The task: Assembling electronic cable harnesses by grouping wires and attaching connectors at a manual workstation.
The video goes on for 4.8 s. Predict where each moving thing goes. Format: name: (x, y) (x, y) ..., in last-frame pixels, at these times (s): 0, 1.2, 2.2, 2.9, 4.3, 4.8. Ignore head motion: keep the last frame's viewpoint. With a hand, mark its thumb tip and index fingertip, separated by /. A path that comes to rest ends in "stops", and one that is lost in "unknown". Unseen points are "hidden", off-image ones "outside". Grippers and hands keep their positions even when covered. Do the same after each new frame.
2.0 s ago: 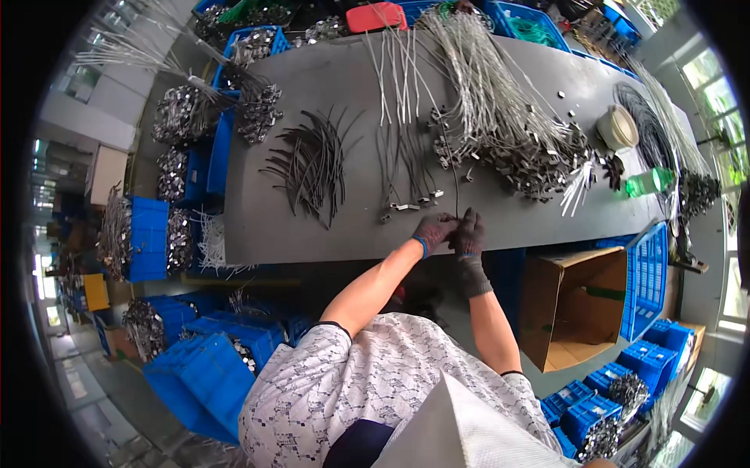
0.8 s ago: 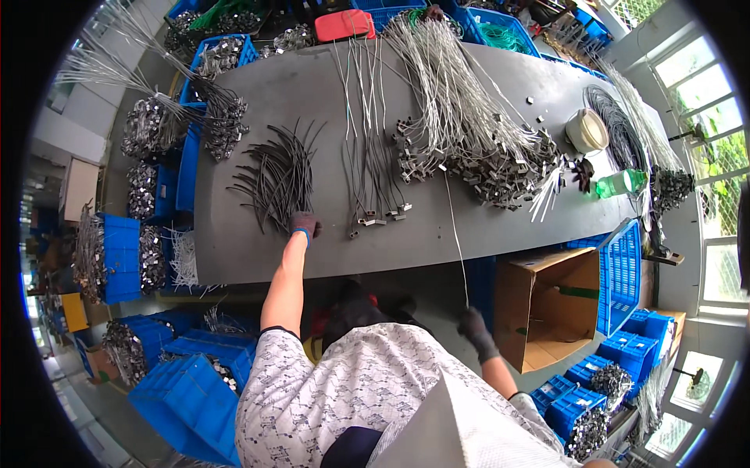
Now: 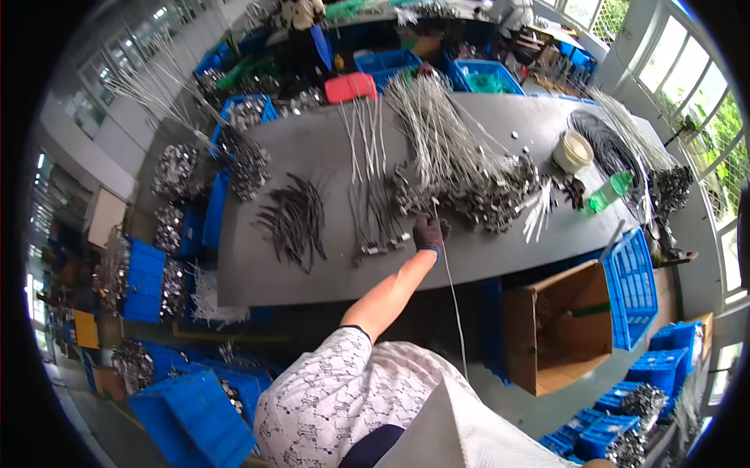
white wire with metal connector: (455, 298) (397, 184) (396, 196) (396, 196) (398, 200) (389, 193)
black sleeve tube: (410, 193) (404, 217) (412, 230) (412, 230) (410, 231) (397, 223)
white wire with metal connector: hidden hidden (441, 187) (454, 294) hidden hidden
black sleeve tube: hidden hidden (312, 234) (413, 247) hidden hidden
left hand: (437, 217)/(439, 217) (414, 247)/(414, 254) (319, 260)/(314, 265) (436, 271)/(436, 270) (390, 247)/(390, 256) (354, 236)/(343, 235)
right hand: (476, 400)/(480, 398) (401, 248)/(409, 245) (440, 229)/(442, 230) (479, 418)/(482, 417) (432, 241)/(440, 244) (427, 233)/(436, 233)

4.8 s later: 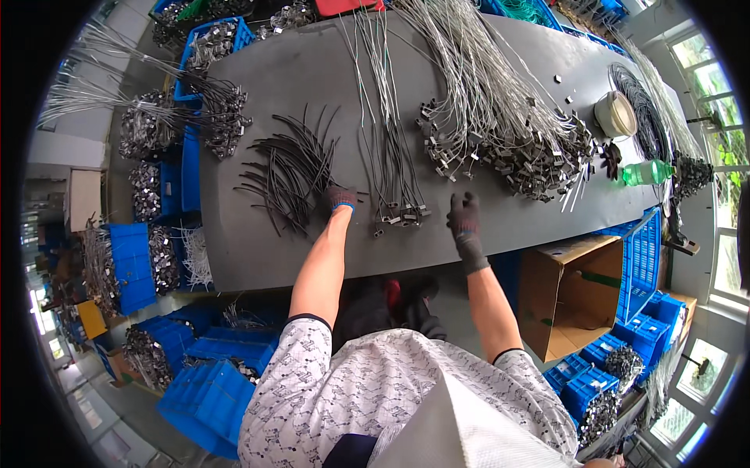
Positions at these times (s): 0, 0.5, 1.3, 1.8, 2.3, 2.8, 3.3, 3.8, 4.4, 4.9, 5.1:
white wire with metal connector: hidden (438, 118) (469, 193) (453, 206) (472, 253) (446, 321) (437, 320) (452, 278) (419, 296) (414, 216) (406, 185)
black sleeve tube: hidden hidden (300, 162) (380, 195) (442, 210) (374, 214) (351, 234) (444, 243) (388, 223) (417, 252) (408, 224)
left hand: (356, 188)/(341, 186) (332, 206)/(328, 208) (308, 182)/(313, 190) (382, 225)/(381, 229) (463, 247)/(461, 249) (439, 239)/(440, 241) (406, 227)/(411, 230) (457, 266)/(456, 266) (412, 242)/(409, 239) (425, 288)/(424, 287) (416, 264)/(417, 264)
right hand: (453, 194)/(461, 192) (426, 175)/(424, 178) (479, 274)/(484, 268) (447, 291)/(459, 278) (475, 337)/(474, 330) (455, 372)/(456, 366) (458, 369)/(458, 363) (462, 341)/(462, 335) (446, 348)/(447, 344) (466, 267)/(451, 266) (453, 241)/(440, 237)

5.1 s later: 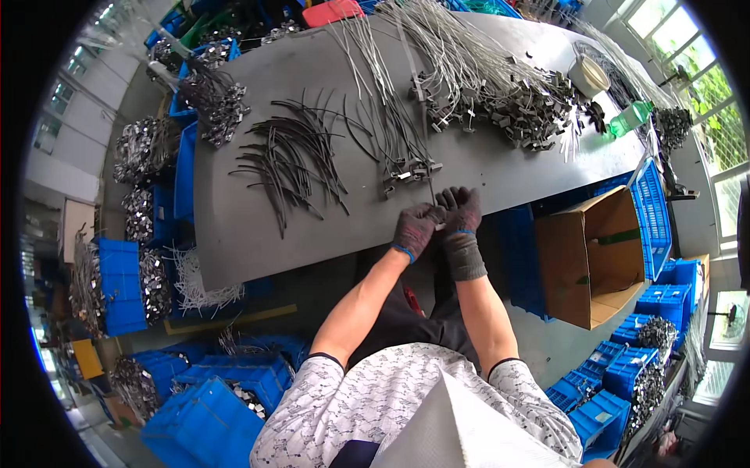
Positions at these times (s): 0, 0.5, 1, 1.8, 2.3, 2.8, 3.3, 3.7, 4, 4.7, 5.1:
white wire with metal connector: (422, 117) (400, 100) (400, 100) hidden hidden hidden hidden hidden hidden hidden hidden
black sleeve tube: (428, 164) (418, 134) (418, 134) hidden hidden hidden hidden hidden hidden hidden hidden
white wire with metal connector: hidden (469, 85) (484, 112) (504, 243) (504, 246) (482, 264) (479, 259) (462, 160) (415, 128) (399, 96) (399, 96)
black sleeve tube: hidden hidden (336, 119) (346, 115) (421, 152) (453, 147) (444, 148) (466, 196) (428, 167) (418, 132) (418, 132)
white wire with metal connector: hidden hidden hidden hidden hidden hidden hidden hidden hidden (454, 82) (489, 128)
left hand: (442, 209)/(441, 214) (365, 128)/(359, 135) (354, 143)/(349, 143) (373, 140)/(368, 144) (441, 191)/(442, 190) (481, 175)/(482, 180) (460, 187)/(460, 186) (478, 249)/(477, 246) (441, 209)/(438, 209) (360, 172)/(351, 172) (359, 164)/(360, 170)
right hand: (476, 189)/(461, 188) (464, 132)/(469, 128) (483, 178)/(480, 176) (498, 382)/(498, 382) (502, 382)/(502, 378) (480, 406)/(481, 404) (486, 379)/(485, 375) (486, 251)/(493, 238) (456, 196)/(448, 199) (441, 127)/(454, 129) (485, 213)/(483, 206)

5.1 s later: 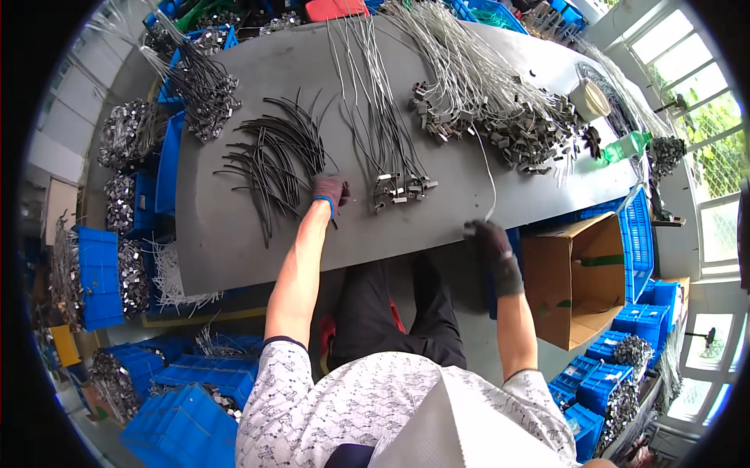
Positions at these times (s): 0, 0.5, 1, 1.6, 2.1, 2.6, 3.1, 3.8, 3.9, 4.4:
white wire with metal connector: (482, 146) (490, 264) (473, 269) (469, 288) (471, 284) (472, 284) (471, 289) (453, 169) (448, 159) (392, 112)
black sleeve tube: (329, 158) (443, 198) (469, 163) (429, 151) (444, 166) (421, 145) (371, 119) (458, 209) (453, 203) (409, 152)
left hand: (346, 175)/(347, 181) (461, 244)/(461, 240) (486, 199)/(486, 203) (447, 193)/(448, 195) (465, 209)/(464, 208) (446, 187)/(447, 183) (441, 178)/(440, 179) (468, 263)/(465, 261) (457, 252)/(455, 248) (383, 189)/(375, 191)
right hand: (471, 232)/(470, 226) (472, 392)/(472, 388) (459, 408)/(459, 403) (472, 397)/(470, 392) (471, 400)/(470, 395) (477, 401)/(475, 396) (476, 404)/(475, 401) (470, 299)/(474, 285) (464, 257)/(468, 242) (436, 173)/(441, 161)

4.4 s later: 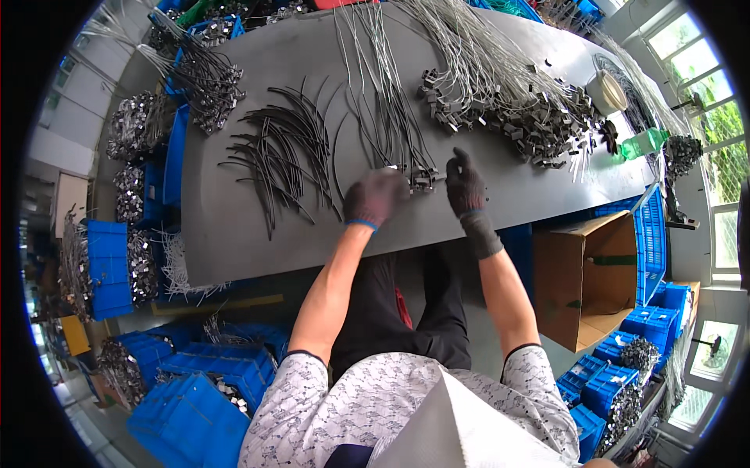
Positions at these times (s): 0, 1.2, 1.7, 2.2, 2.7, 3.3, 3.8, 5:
white wire with metal connector: hidden (482, 217) (480, 266) (455, 273) (444, 201) (402, 94) (402, 94) hidden
black sleeve tube: hidden (412, 183) (456, 176) (412, 99) (434, 166) (419, 138) (419, 138) hidden
white wire with metal connector: hidden hidden hidden hidden hidden hidden (472, 79) (490, 258)
black sleeve tube: hidden hidden hidden hidden hidden hidden (321, 173) (458, 178)
left hand: (391, 180)/(384, 182) (421, 218)/(422, 219) (489, 230)/(489, 230) (439, 150)/(441, 157) (454, 229)/(453, 230) (398, 185)/(394, 186) (340, 201)/(328, 206) (474, 238)/(473, 235)
right hand: (448, 165)/(455, 152) (486, 338)/(488, 333) (467, 409)/(468, 404) (479, 394)/(478, 388) (476, 321)/(477, 314) (440, 187)/(441, 175) (461, 131)/(468, 125) (477, 388)/(476, 383)

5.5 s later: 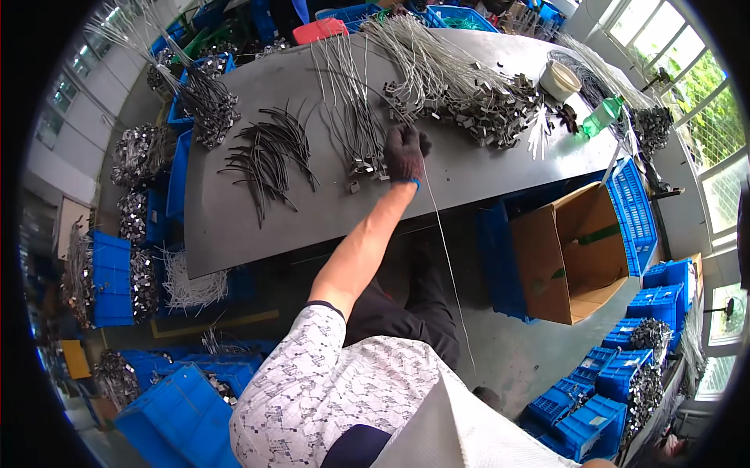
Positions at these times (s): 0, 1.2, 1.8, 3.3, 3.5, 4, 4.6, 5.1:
white wire with metal connector: (446, 252) (374, 103) (374, 103) hidden hidden hidden hidden hidden
black sleeve tube: (366, 87) (390, 134) (390, 134) hidden hidden hidden hidden hidden
white wire with metal connector: hidden hidden (432, 82) (457, 105) (454, 113) (454, 113) (470, 227) (464, 260)
black sleeve tube: hidden hidden (314, 155) (324, 173) (327, 174) (410, 176) (437, 138) (429, 186)
left hand: (416, 131)/(417, 134) (343, 172)/(337, 177) (324, 179)/(315, 182) (331, 204)/(333, 207) (336, 204)/(337, 207) (436, 203)/(436, 202) (454, 175)/(451, 175) (452, 225)/(453, 228)
right hand: (480, 399)/(477, 392) (414, 160)/(418, 156) (424, 117)/(437, 124) (458, 160)/(458, 160) (465, 164)/(469, 168) (450, 171)/(451, 173) (470, 347)/(469, 346) (465, 400)/(466, 397)

